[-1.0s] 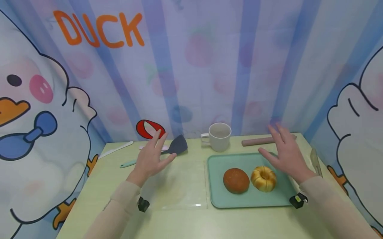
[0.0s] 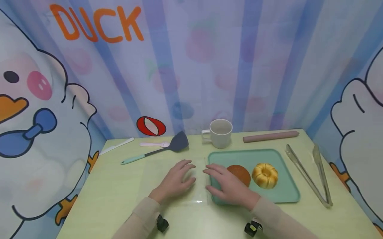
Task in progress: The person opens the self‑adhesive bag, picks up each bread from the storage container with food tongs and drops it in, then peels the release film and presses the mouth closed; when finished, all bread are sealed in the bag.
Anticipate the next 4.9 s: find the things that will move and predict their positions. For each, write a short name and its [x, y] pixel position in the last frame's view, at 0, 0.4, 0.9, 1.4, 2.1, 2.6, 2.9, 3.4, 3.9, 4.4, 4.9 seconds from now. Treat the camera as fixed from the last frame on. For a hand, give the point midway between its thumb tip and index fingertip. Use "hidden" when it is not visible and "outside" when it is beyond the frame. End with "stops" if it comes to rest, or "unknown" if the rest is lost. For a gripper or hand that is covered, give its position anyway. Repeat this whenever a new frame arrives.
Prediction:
left hand: [194, 168] [197, 172] [195, 176] [194, 176] [196, 176] [193, 172] [190, 169] [189, 167] [187, 167] stops
right hand: [204, 174] [201, 176] [201, 181] [201, 181] [201, 181] [200, 181] [198, 183] [198, 184] [197, 182] [197, 177] [210, 167]

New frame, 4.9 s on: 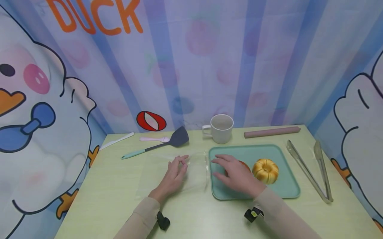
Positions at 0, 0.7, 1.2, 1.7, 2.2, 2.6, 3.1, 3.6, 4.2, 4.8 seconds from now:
metal food tongs: [314, 171] [314, 171] [314, 171] [314, 170] [313, 168] [310, 161] [296, 166] [288, 176] [284, 178] [286, 173]
right hand: [211, 163] [259, 151] [299, 157] [307, 164] [306, 161] [302, 159] [292, 164] [285, 172] [281, 174] [283, 170]

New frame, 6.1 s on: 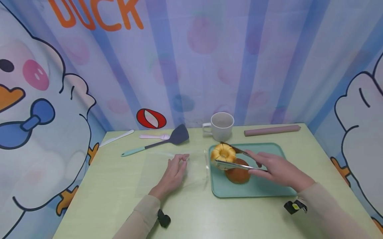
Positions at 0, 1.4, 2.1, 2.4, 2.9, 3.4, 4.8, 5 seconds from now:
metal food tongs: [241, 160] [217, 166] [211, 166] [209, 165] [206, 165] [203, 166] [209, 168] [206, 168]
yellow ridged bread: [223, 155] [201, 167] [196, 167] [194, 167] stops
right hand: [242, 159] [218, 164] [209, 164] [207, 163] [204, 164] stops

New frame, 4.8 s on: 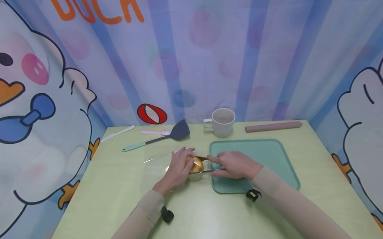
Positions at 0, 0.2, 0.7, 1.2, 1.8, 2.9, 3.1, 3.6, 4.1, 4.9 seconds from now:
clear self-adhesive plastic bag: [175, 171] [176, 169] [176, 167] [175, 168] [175, 168] [174, 169] [174, 163] [173, 166] [175, 165] [172, 161]

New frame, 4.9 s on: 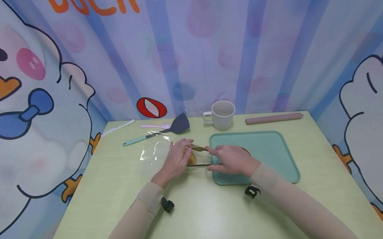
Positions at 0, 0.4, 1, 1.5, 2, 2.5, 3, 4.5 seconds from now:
metal food tongs: [207, 157] [211, 156] [212, 158] [210, 159] [205, 161] [216, 156] [232, 155] [267, 165]
right hand: [205, 156] [209, 154] [211, 157] [207, 157] [205, 159] [213, 155] [230, 154] [263, 164]

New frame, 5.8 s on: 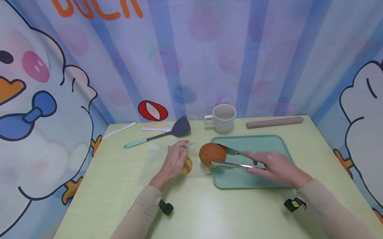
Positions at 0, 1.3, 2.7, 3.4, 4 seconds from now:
metal food tongs: [241, 159] [229, 159] [222, 160] [231, 158] [256, 148]
round brown bun: [212, 155] [202, 157] [199, 159] stops
right hand: [241, 159] [228, 158] [222, 158] [230, 156] [255, 149]

